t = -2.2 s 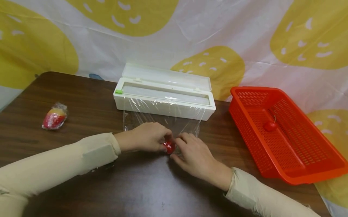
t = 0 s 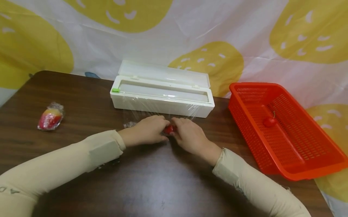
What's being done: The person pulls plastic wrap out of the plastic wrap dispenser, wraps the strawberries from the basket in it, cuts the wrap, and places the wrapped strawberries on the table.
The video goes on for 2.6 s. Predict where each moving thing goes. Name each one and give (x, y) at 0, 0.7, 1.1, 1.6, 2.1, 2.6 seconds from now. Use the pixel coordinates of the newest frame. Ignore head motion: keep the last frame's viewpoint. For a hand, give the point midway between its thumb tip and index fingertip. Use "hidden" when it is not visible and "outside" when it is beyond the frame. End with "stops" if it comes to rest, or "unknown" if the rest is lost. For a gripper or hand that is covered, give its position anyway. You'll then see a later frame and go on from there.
red strawberry: (170, 129) (171, 124) (171, 123) (170, 122) (170, 123) hidden
clear plastic wrap sheet: (160, 112) (137, 116) (136, 114) (153, 121) stops
left hand: (166, 132) (168, 125) (168, 124) (145, 97) (128, 97) (123, 96)
right hand: (169, 127) (174, 121) (172, 119) (169, 114) (149, 98) (119, 92)

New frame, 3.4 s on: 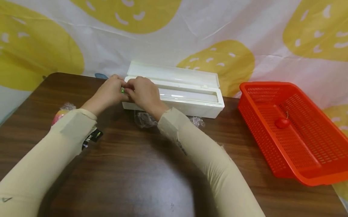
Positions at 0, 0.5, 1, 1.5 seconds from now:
green slide cutter: hidden (124, 91) (133, 92) (167, 96)

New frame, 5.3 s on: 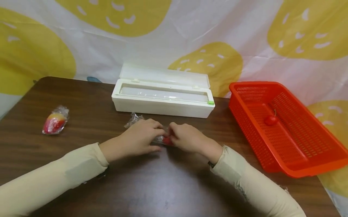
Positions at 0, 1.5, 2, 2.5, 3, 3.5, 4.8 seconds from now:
red strawberry: (167, 140) (170, 136) (173, 124) (175, 135) (175, 141) (174, 140) (164, 124)
clear plastic wrap sheet: (161, 136) (165, 135) (155, 142) (171, 154) (170, 159) (170, 159) (162, 147)
left hand: (161, 140) (171, 133) (170, 126) (174, 134) (174, 142) (173, 143) (162, 126)
right hand: (168, 133) (168, 135) (174, 113) (170, 112) (173, 115) (174, 112) (163, 126)

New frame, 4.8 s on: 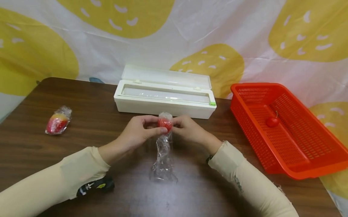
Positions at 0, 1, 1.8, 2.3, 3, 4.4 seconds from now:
red strawberry: (165, 124) (159, 114) (166, 128) (168, 130) (169, 130) (173, 148)
clear plastic wrap sheet: (164, 148) (161, 137) (167, 127) (169, 127) (169, 124) (173, 139)
left hand: (164, 126) (159, 116) (165, 127) (165, 128) (167, 130) (172, 149)
right hand: (165, 127) (156, 132) (166, 134) (168, 120) (167, 118) (162, 116)

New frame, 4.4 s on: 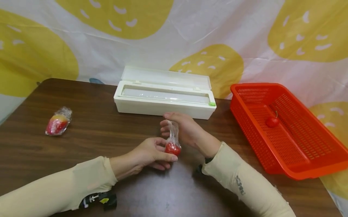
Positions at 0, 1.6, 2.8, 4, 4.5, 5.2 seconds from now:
red strawberry: (173, 149) (167, 132) (166, 129) (124, 119) (94, 117) (89, 124)
clear plastic wrap sheet: (173, 140) (168, 129) (168, 126) (126, 117) (95, 115) (91, 122)
left hand: (172, 149) (163, 132) (162, 125) (127, 120) (100, 118) (96, 123)
right hand: (162, 116) (171, 120) (166, 129) (176, 129) stops

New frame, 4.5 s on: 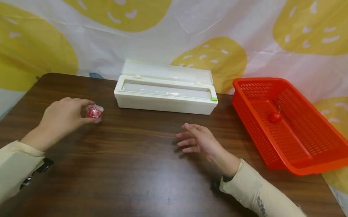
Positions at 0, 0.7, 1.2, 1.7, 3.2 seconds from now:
red strawberry: (94, 113) (90, 120) hidden hidden hidden
clear plastic wrap sheet: (96, 111) (92, 118) hidden hidden hidden
left hand: (100, 113) (97, 119) (115, 106) (135, 90) (135, 86)
right hand: (180, 125) (179, 126) (189, 111) (199, 95) (199, 91)

